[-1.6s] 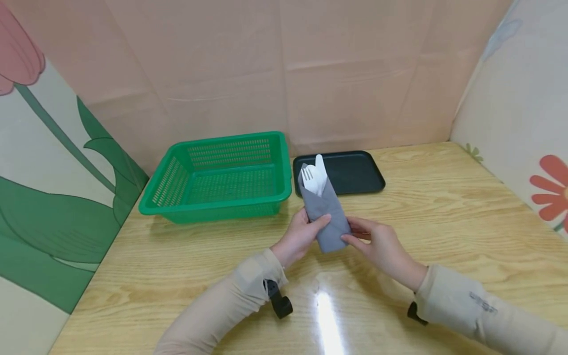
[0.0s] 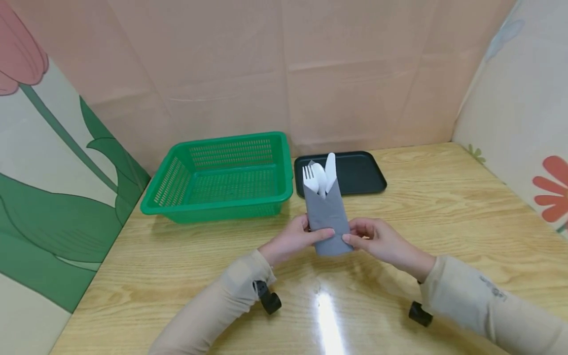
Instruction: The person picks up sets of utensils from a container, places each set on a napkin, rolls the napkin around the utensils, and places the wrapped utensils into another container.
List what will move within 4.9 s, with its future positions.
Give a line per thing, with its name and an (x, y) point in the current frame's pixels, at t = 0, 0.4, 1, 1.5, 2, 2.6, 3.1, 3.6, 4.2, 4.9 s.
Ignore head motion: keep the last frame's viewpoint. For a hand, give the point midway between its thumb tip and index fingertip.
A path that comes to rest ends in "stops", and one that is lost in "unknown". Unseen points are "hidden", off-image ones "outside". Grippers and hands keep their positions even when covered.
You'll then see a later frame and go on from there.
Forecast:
right hand: (351, 235) (352, 237) (354, 224) (356, 225) (355, 233) (354, 241) (354, 241) (354, 238) (352, 226) (348, 220)

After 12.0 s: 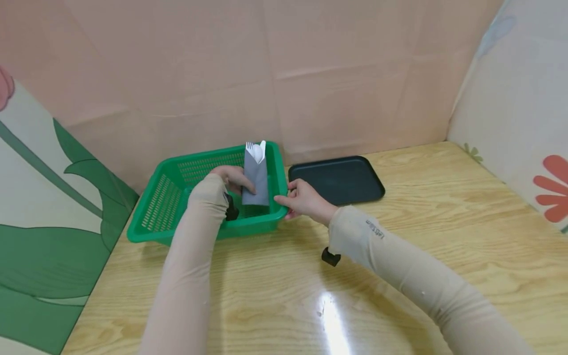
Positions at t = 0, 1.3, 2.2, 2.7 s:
gray napkin bundle with white utensils: (256, 177) (262, 195) stops
left hand: (266, 189) (274, 206) (266, 212) (267, 211)

